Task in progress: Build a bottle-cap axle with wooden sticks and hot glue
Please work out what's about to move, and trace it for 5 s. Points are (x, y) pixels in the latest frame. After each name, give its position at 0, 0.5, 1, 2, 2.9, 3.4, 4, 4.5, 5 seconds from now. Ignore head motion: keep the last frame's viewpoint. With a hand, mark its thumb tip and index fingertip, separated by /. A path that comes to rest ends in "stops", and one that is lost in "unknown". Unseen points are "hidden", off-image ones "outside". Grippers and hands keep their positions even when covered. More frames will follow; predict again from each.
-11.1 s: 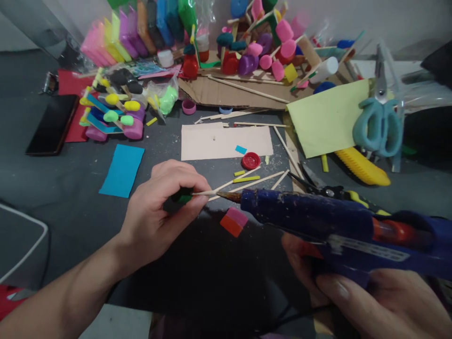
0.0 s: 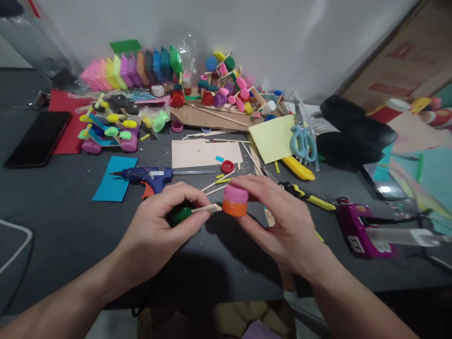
wooden stick axle with green-orange cap wheel: (192, 211) (199, 210) (196, 212) (197, 216) (188, 213) (194, 219) (198, 214) (200, 208) (202, 206)
pink-orange bottle-cap wheel: (235, 201) (233, 205) (242, 206) (232, 212) (223, 215) (224, 213) (226, 211) (231, 207) (234, 207)
left hand: (205, 210)/(207, 211) (213, 211)/(211, 213) (215, 213)/(215, 216) (215, 216)/(214, 218) (205, 208)/(210, 207) (185, 226)/(181, 222) (192, 216)/(185, 217) (197, 210)/(194, 207) (196, 211)/(195, 202)
right hand: (237, 208)/(226, 188) (236, 207)/(224, 190) (236, 217)/(230, 187) (231, 219)/(219, 195) (222, 223)/(209, 203) (223, 220)/(211, 201) (226, 218)/(217, 204) (228, 212)/(225, 202) (233, 210)/(228, 199)

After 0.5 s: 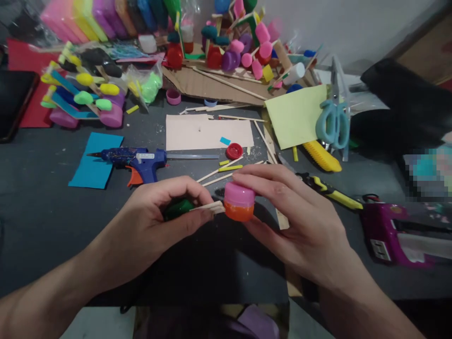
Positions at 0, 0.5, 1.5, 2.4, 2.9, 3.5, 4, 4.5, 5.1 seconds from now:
wooden stick axle with green-orange cap wheel: (194, 208) (190, 211) (191, 215) (181, 209) (190, 214) (194, 208) (198, 202) stops
pink-orange bottle-cap wheel: (239, 202) (252, 205) (239, 213) (226, 212) (227, 209) (230, 205) (236, 201) stops
left hand: (213, 210)/(211, 212) (216, 214)/(215, 218) (216, 218)/(214, 220) (202, 205)/(210, 203) (179, 222)/(174, 217) (187, 211)/(180, 210) (193, 205)/(190, 200) (191, 206)/(192, 195) (194, 205)/(192, 202)
right hand: (244, 207)/(230, 184) (244, 220)/(239, 181) (236, 223)/(223, 192) (224, 225)/(208, 200) (226, 219)/(211, 196) (230, 215)/(219, 198) (233, 208)/(230, 196) (238, 207)/(233, 192) (234, 208)/(233, 197)

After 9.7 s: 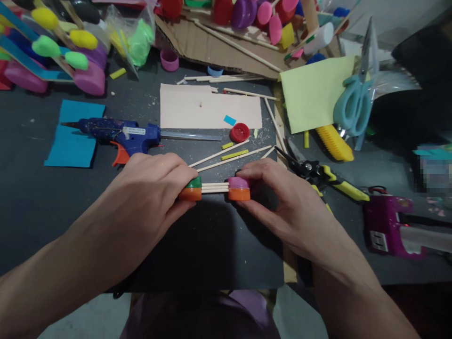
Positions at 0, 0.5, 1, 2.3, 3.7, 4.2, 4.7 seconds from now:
left hand: (193, 194)/(193, 190) (193, 193)/(194, 187) (192, 194)/(193, 188) (193, 193)/(194, 187) (191, 192)/(193, 186) (193, 198)/(193, 187) (182, 169)/(187, 163)
right hand: (238, 195)/(237, 184) (240, 195)/(238, 185) (239, 195)/(238, 185) (240, 195)/(238, 185) (240, 194)/(238, 185) (240, 195)/(235, 183) (283, 168)/(281, 174)

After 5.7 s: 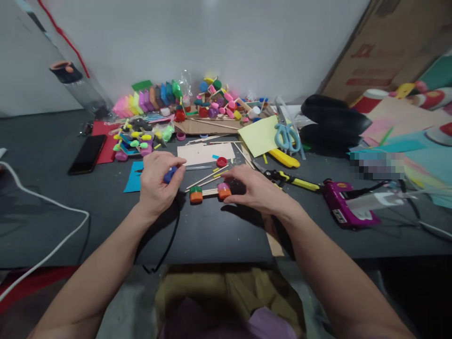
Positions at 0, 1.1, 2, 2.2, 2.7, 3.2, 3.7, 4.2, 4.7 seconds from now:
wooden stick axle with green-orange cap wheel: (202, 195) (204, 205) (204, 213) (204, 213) (204, 213) (205, 204) (208, 194) stops
pink-orange bottle-cap wheel: (224, 192) (228, 203) (227, 204) (227, 204) (227, 204) (228, 200) (231, 192) stops
left hand: (183, 167)/(187, 165) (201, 212)/(199, 201) (124, 204)/(129, 202) (128, 205)/(133, 203) (162, 208)/(161, 200) (201, 209)/(203, 197) (202, 195)/(202, 180) (164, 157)/(167, 156) (146, 156)/(148, 148)
right hand: (223, 200)/(221, 180) (227, 209)/(224, 200) (260, 236)/(252, 227) (223, 281)/(213, 244) (258, 224)/(250, 204) (228, 207)/(222, 187) (230, 201)/(228, 183) (237, 161)/(237, 156) (236, 164)/(232, 165)

